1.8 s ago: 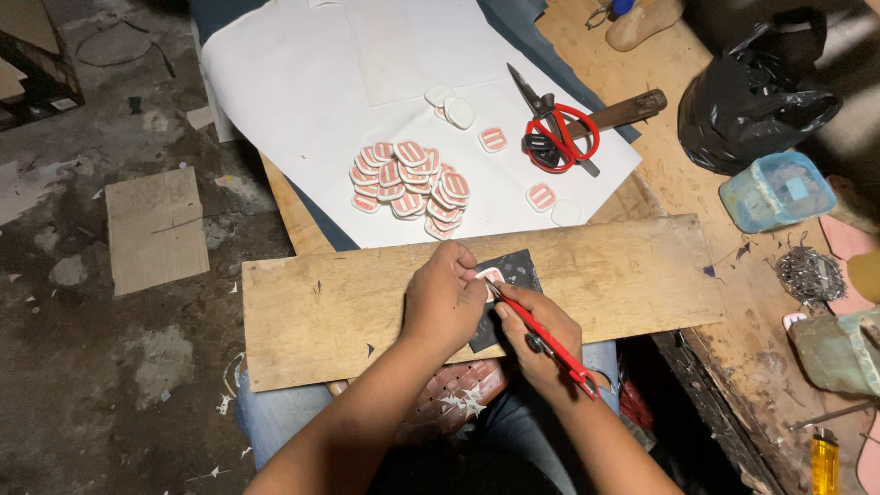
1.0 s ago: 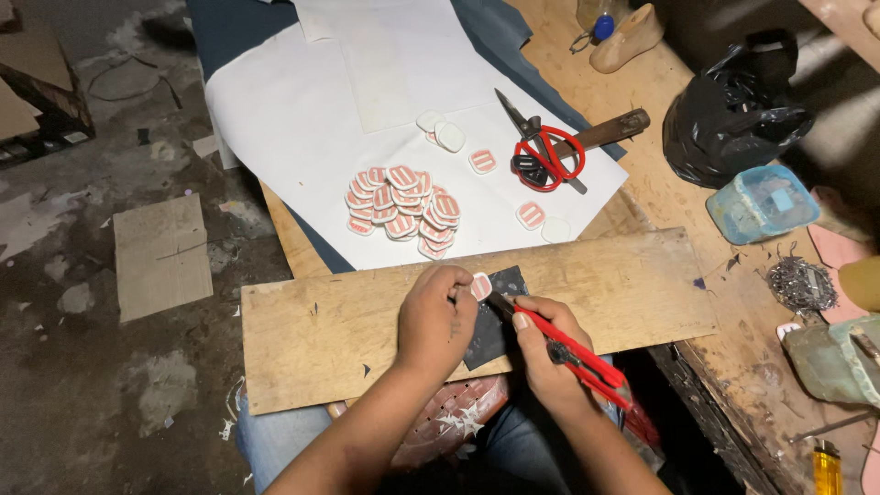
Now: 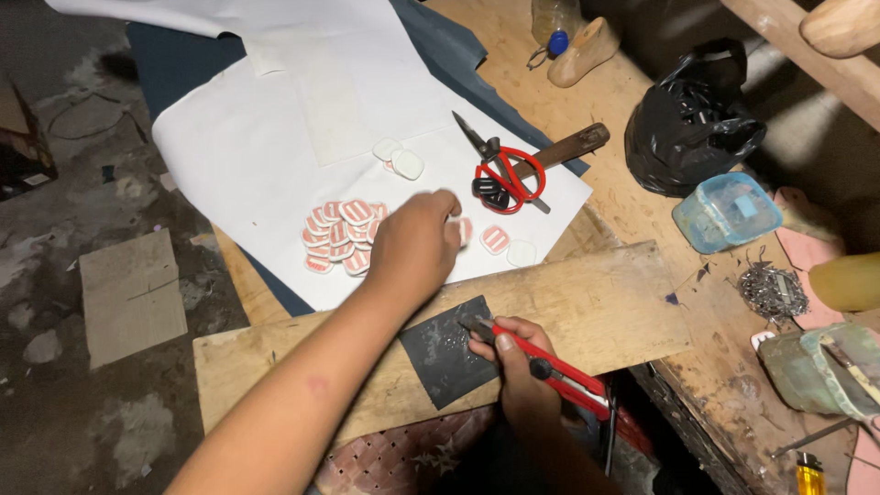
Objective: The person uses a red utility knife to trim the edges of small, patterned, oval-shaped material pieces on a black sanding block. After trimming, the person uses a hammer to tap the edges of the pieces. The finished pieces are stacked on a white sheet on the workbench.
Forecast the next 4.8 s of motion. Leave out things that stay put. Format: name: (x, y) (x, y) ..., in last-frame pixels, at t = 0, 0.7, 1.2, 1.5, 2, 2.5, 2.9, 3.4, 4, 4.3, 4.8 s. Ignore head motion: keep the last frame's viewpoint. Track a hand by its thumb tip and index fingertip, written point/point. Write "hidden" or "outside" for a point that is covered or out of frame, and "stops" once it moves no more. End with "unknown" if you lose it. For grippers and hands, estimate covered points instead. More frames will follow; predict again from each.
red utility knife: (545, 363) (513, 378) (494, 380) (498, 370) (484, 398) (473, 418) (495, 407) (514, 414) (528, 369) (524, 364) (540, 363)
pink and white oval piece: (463, 231) (437, 345) (435, 340) (436, 341) (436, 337) (439, 336) (445, 337) (448, 336) (390, 243) stops
pink and white oval piece: (407, 164) (407, 164) (407, 164) (407, 164) (407, 164) (407, 164) (407, 164) (407, 164) (407, 164) (419, 167) (443, 329)
left hand: (451, 227)/(451, 215) (436, 375)/(424, 355) (430, 369)/(426, 352) (427, 374)/(419, 360) (415, 372)/(410, 361) (415, 379)/(413, 361) (419, 356)/(413, 333) (419, 353)/(420, 338) (385, 175)/(401, 171) (410, 171)/(407, 174) (434, 319)/(435, 314)
right hand: (506, 337)/(499, 321) (467, 358)/(469, 338) (444, 360)/(447, 340) (447, 363)/(451, 354) (440, 370)/(442, 347) (425, 386)/(428, 368) (448, 384)/(452, 359) (468, 380)/(471, 360) (485, 348)/(482, 330) (486, 348)/(483, 332) (504, 340)/(498, 324)

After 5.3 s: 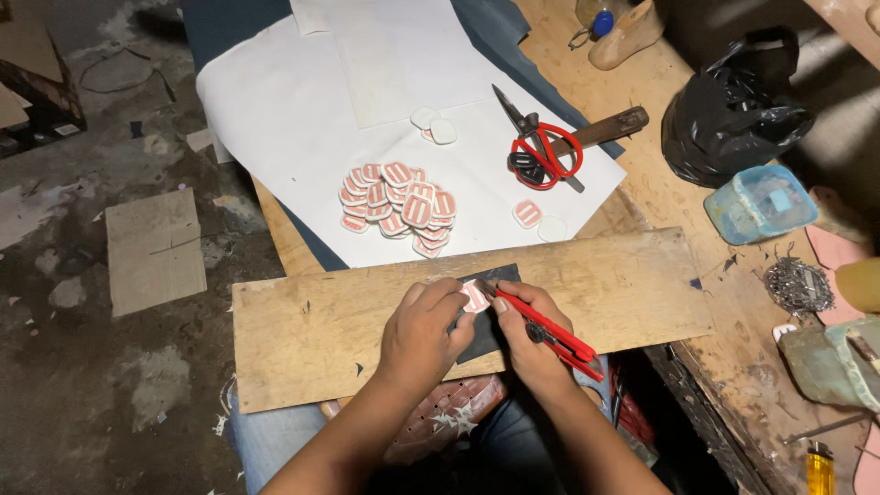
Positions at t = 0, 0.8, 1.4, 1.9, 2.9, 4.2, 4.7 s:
red utility knife: (545, 329) (540, 329) (514, 347) (528, 354) (554, 332) (565, 325) (545, 331)
pink and white oval piece: (474, 296) (472, 294) (468, 291) (473, 291) (458, 237) (458, 199) (458, 199)
pink and white oval piece: (443, 131) (443, 131) (443, 131) (443, 131) (443, 131) (473, 291) (471, 298)
left hand: (469, 320)/(463, 303) (468, 315)/(460, 303) (461, 316)/(456, 303) (459, 312)/(458, 297) (437, 240)/(442, 230) (458, 318)/(469, 296) (470, 324)/(462, 304)
right hand: (500, 305)/(503, 287) (493, 310)/(494, 301) (472, 314)/(477, 296) (485, 324)/(488, 304) (518, 308)/(519, 292) (532, 300)/(528, 286) (502, 310)/(505, 292)

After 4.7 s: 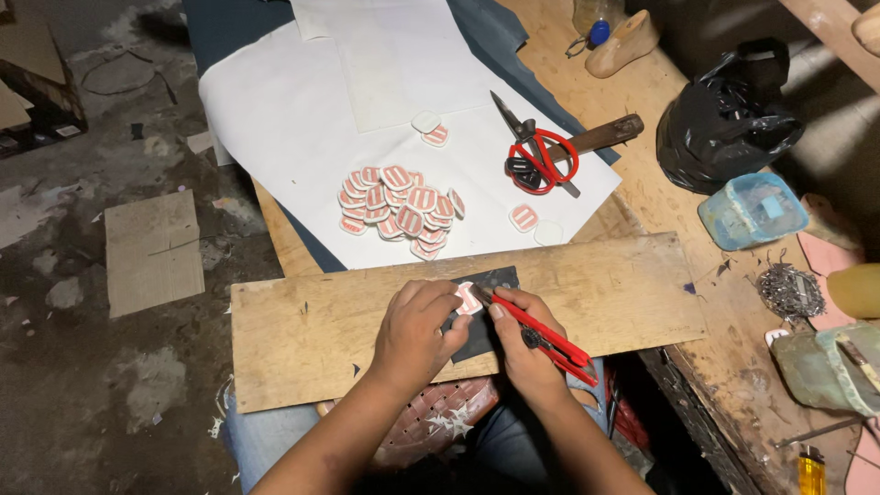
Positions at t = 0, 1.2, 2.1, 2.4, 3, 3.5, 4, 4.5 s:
red utility knife: (539, 331) (538, 321) (518, 347) (520, 357) (555, 340) (553, 330) (559, 331) (563, 326)
pink and white oval piece: (467, 298) (459, 294) (459, 291) (466, 296) (466, 263) hidden hidden hidden
pink and white oval piece: (426, 121) (426, 121) (426, 121) (426, 121) (426, 121) (425, 168) (423, 223) (422, 290)
pink and white oval piece: (436, 135) (436, 135) (436, 135) (436, 135) (436, 135) (443, 127) (429, 206) (413, 298)
left hand: (466, 323)/(459, 304) (461, 317)/(452, 308) (451, 313)/(451, 295) (459, 303)/(454, 280) (451, 266)/(453, 253) (436, 130)/(444, 117) (453, 113)/(454, 105) (405, 282)/(406, 278)
right hand: (498, 310)/(500, 293) (487, 307)/(490, 295) (475, 321)/(477, 304) (479, 329)/(483, 309) (518, 312)/(516, 294) (516, 309)/(513, 293) (520, 306)/(515, 292) (529, 304)/(522, 289)

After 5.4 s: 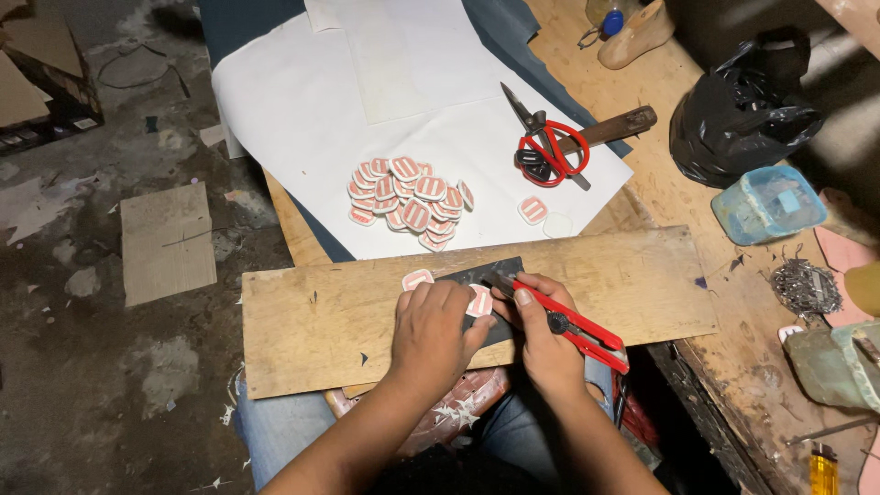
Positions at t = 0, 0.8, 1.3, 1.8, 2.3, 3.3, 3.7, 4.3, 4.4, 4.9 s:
red utility knife: (561, 318) (545, 326) (542, 320) (530, 342) (513, 356) (562, 338) (567, 330) (571, 324) stops
pink and white oval piece: (477, 300) (476, 289) (473, 291) (472, 290) (472, 289) (474, 282) (414, 215) (426, 188) stops
pink and white oval piece: (418, 281) (418, 281) (418, 281) (418, 281) (418, 281) (418, 281) (418, 281) (428, 275) (442, 273) (464, 288)
left hand: (484, 325)/(471, 299) (474, 312)/(468, 294) (472, 315)/(465, 303) (467, 318)/(460, 303) (464, 318)/(462, 306) (458, 284)/(458, 266) (399, 225)/(396, 211) (421, 280)/(417, 267) (432, 279)/(431, 259) (465, 310)/(457, 290)
right hand: (526, 295)/(521, 279) (500, 301)/(503, 284) (494, 306)/(496, 298) (483, 313)/(488, 291) (473, 321)/(476, 307) (523, 309)/(525, 291) (533, 302)/(527, 285) stops

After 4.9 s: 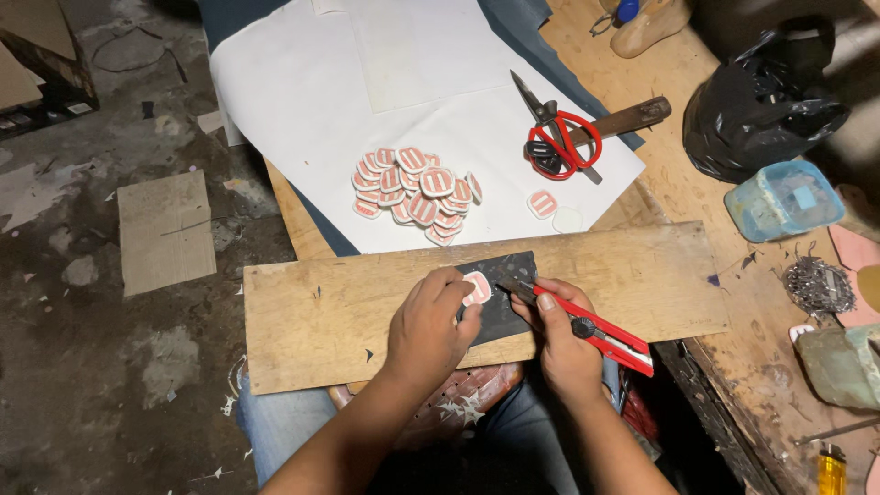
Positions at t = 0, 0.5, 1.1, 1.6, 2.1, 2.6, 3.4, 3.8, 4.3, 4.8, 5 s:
red utility knife: (582, 323) (551, 327) (557, 316) (520, 353) (536, 352) (533, 364) (575, 311) (570, 315) stops
pink and white oval piece: (474, 188) (474, 188) (474, 188) (474, 188) (474, 188) (474, 188) (474, 188) (490, 169) (488, 169) (457, 183) (483, 235)
pink and white oval piece: (476, 287) (478, 290) (477, 290) (471, 287) (474, 290) (481, 290) (435, 175) hidden hidden hidden hidden
left hand: (477, 310)/(468, 289) (476, 313)/(473, 294) (475, 314)/(466, 299) (467, 310)/(463, 299) (466, 310)/(464, 292) (467, 290)/(457, 269) (421, 176)/(420, 165) (489, 183)/(492, 173) (486, 154)/(486, 145) (456, 194)/(465, 181) (459, 256)/(472, 240)
right hand: (548, 298)/(540, 281) (506, 303)/(510, 284) (503, 301)/(504, 291) (476, 311)/(482, 293) (488, 319)/(493, 300) (491, 327)/(496, 308) (547, 287)/(534, 273) (538, 293)/(526, 276) (534, 295)/(524, 279) stops

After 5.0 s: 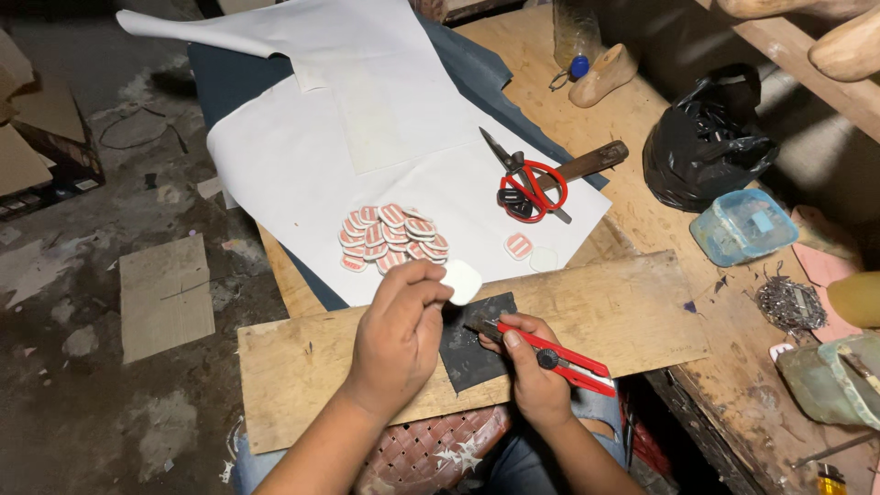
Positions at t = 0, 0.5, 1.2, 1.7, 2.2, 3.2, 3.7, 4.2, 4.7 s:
red utility knife: (547, 353) (544, 355) (545, 353) (544, 354) (543, 356) (558, 344) (538, 358) (522, 366) (532, 365)
pink and white oval piece: (461, 282) (427, 276) hidden hidden hidden hidden hidden hidden hidden
pink and white oval piece: (518, 246) (518, 246) (518, 246) (518, 246) (521, 246) (465, 331) stops
left hand: (434, 306)/(443, 291) (414, 282)/(415, 265) (408, 292)/(413, 273) (400, 221)/(397, 217) (506, 244)/(523, 237) (454, 345)/(453, 328) (456, 356)/(451, 337) (454, 352)/(450, 337) (452, 351)/(444, 343)
right hand: (513, 335)/(504, 320) (511, 336)/(503, 319) (511, 336)/(503, 319) (508, 337)/(501, 320) (504, 338)/(499, 322) (532, 322)/(519, 310) (497, 341)/(497, 321) (477, 341)/(481, 326) (488, 340)/(490, 321)

